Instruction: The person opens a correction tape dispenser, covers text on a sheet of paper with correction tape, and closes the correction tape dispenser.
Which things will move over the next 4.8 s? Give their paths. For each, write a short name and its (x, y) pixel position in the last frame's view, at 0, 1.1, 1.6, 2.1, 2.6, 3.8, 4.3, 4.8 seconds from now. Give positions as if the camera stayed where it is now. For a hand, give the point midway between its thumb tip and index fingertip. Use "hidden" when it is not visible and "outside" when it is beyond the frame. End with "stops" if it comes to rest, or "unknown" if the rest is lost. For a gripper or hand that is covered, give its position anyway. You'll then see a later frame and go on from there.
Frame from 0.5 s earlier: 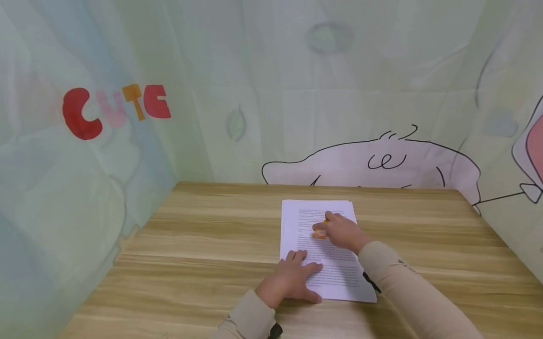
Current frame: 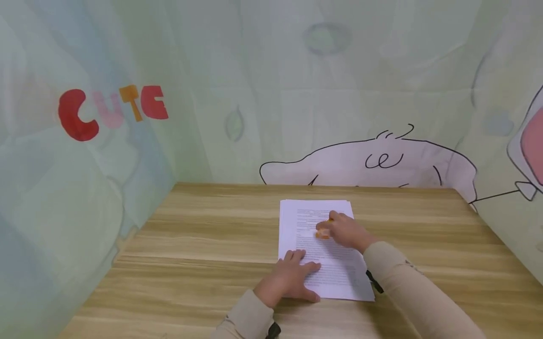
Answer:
orange correction tape dispenser: (323, 232) (342, 231) (341, 233) (348, 233) (353, 228) (322, 232) stops
right hand: (313, 228) (331, 228) (329, 229) (337, 231) (343, 226) (311, 229) stops

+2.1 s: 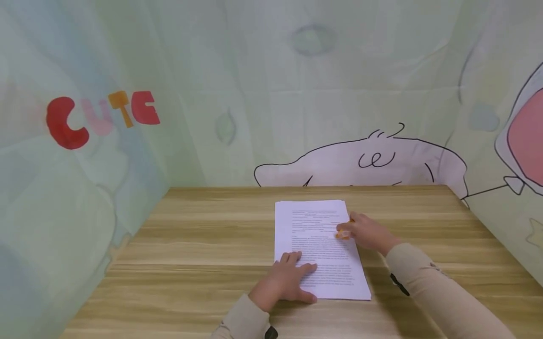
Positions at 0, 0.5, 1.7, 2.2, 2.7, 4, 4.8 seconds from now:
orange correction tape dispenser: (344, 233) (349, 228) (318, 232) (315, 235) (315, 235) (337, 235) (345, 230)
right hand: (333, 231) (338, 225) (307, 230) (303, 233) (304, 232) (325, 232) (335, 229)

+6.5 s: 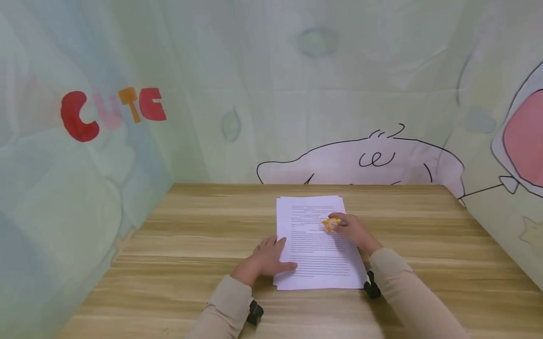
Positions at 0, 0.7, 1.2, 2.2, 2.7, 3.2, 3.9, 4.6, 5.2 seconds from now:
orange correction tape dispenser: (331, 224) (329, 223) (329, 223) (312, 229) (299, 232) (298, 232) (306, 232) (330, 231) (335, 233)
left hand: (280, 250) (281, 259) (290, 270) stops
right hand: (320, 221) (318, 220) (317, 220) (302, 227) (289, 231) (287, 232) (297, 229) (321, 229) (324, 232)

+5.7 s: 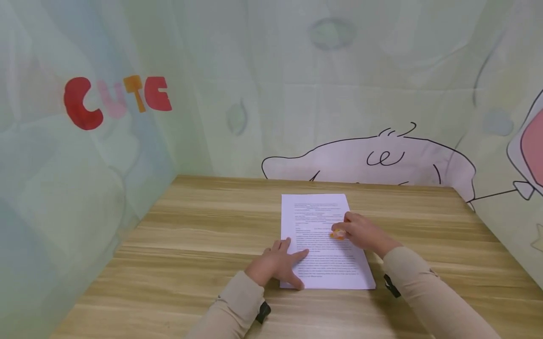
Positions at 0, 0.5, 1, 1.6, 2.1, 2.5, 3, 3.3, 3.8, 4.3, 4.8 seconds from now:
orange correction tape dispenser: (339, 233) (338, 232) (344, 232) (355, 232) (361, 226) (354, 227) (341, 230) (333, 230) (321, 230) (310, 233) (303, 235)
right hand: (325, 231) (326, 230) (333, 231) (342, 233) (349, 223) (344, 224) (331, 228) (323, 227) (312, 227) (300, 231) (292, 233)

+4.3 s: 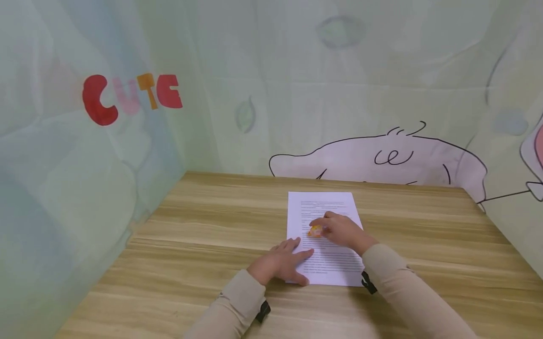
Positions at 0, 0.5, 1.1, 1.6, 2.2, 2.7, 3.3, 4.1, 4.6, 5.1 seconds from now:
orange correction tape dispenser: (316, 231) (309, 232) (311, 233) (318, 233) (330, 234) (344, 224) (351, 230) (346, 238) stops
right hand: (306, 229) (299, 230) (300, 231) (307, 230) (319, 229) (334, 222) (342, 227) (334, 236) stops

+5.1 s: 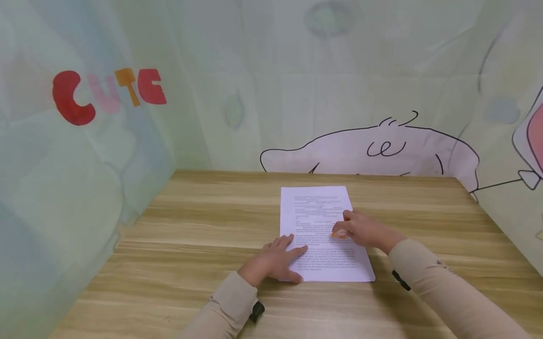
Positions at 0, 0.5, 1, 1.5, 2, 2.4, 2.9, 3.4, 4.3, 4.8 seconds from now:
orange correction tape dispenser: (339, 233) (351, 232) (357, 228) (352, 227) (341, 229) (327, 232) (309, 236) (303, 237) (311, 236) (317, 233)
right hand: (328, 233) (339, 233) (344, 227) (342, 226) (330, 229) (316, 230) (299, 232) (293, 234) (300, 235) (308, 229)

